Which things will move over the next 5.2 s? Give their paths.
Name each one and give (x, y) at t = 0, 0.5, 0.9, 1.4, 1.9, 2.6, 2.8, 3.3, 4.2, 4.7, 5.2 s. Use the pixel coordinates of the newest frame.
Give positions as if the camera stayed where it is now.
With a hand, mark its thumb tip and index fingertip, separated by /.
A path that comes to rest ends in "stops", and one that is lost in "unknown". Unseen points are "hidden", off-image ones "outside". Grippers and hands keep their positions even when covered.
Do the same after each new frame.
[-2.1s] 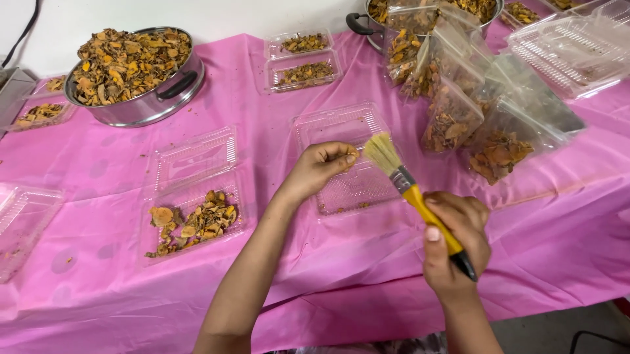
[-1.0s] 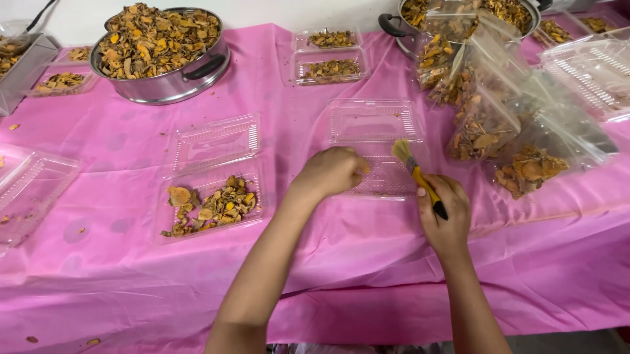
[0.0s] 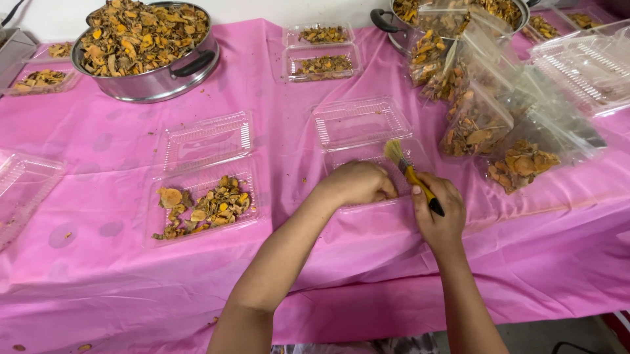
yellow-handled paintbrush: (412, 177) (413, 177) (413, 178) (412, 179) (412, 179) (430, 178) (416, 189) (441, 155) (445, 155) stops
left hand: (384, 200)/(395, 200) (393, 197)/(394, 196) (380, 177)/(380, 176) (375, 189)/(377, 190) (378, 194)/(378, 191) (377, 139)/(383, 136) (374, 140)/(382, 134) (365, 129)/(367, 125) (239, 178)/(253, 165) (355, 165)/(353, 167) (381, 183)/(388, 173)
right hand: (415, 185)/(417, 175) (416, 187)/(418, 176) (415, 189)/(417, 177) (415, 188)/(418, 177) (414, 188)/(417, 177) (441, 198)/(440, 180) (423, 196)/(421, 184) (459, 162)/(447, 153) (466, 159)/(455, 156) stops

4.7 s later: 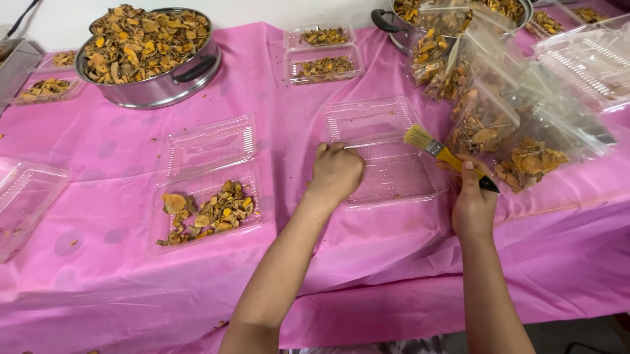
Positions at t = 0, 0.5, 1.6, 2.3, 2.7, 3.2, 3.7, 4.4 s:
yellow-handled paintbrush: (449, 158) (448, 157) (446, 159) (430, 170) (436, 164) (436, 164) (441, 166) (441, 167)
left hand: (356, 168)/(354, 169) (382, 186)/(389, 176) (400, 165)/(406, 160) (374, 140)/(380, 133) (373, 150)/(380, 146) (362, 152)/(367, 150) (312, 144)/(317, 137) (157, 211)/(175, 202)
right hand: (471, 165)/(456, 157) (468, 161)/(453, 154) (465, 163)/(450, 156) (438, 180)/(435, 169) (448, 168)/(440, 160) (450, 165)/(442, 158) (459, 170)/(449, 164) (459, 169)/(450, 163)

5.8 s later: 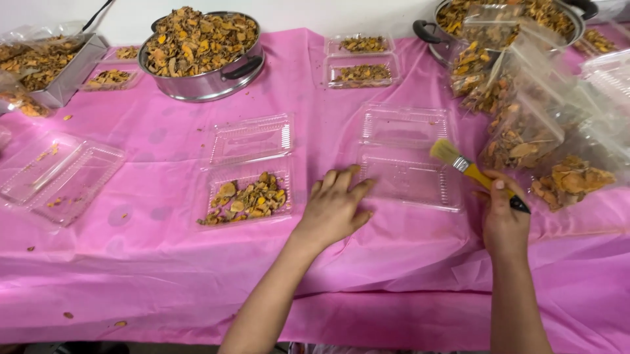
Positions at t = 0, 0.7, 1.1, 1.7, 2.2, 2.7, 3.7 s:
yellow-handled paintbrush: (477, 175) (478, 176) (444, 187) (429, 182) (359, 335) (369, 224) (546, 254)
empty clear clamshell container: (407, 156) (405, 158) (394, 159) (395, 173) (404, 160) (310, 57) (269, 150)
clear clamshell container with dried slices: (249, 168) (249, 168) (249, 168) (249, 168) (249, 168) (247, 168) (392, 164)
large round dried slice: (227, 190) (227, 190) (227, 190) (227, 190) (227, 190) (227, 190) (368, 181)
left hand: (370, 213)/(374, 178) (360, 189)/(359, 167) (353, 187)/(355, 166) (354, 186)/(354, 181) (339, 158)/(340, 155) (230, 64)/(228, 58) (218, 148)/(220, 140)
right hand: (498, 181)/(487, 175) (497, 181)/(487, 174) (447, 202)/(446, 182) (428, 206)/(413, 192) outside (298, 227)/(288, 203) (464, 226)/(461, 195)

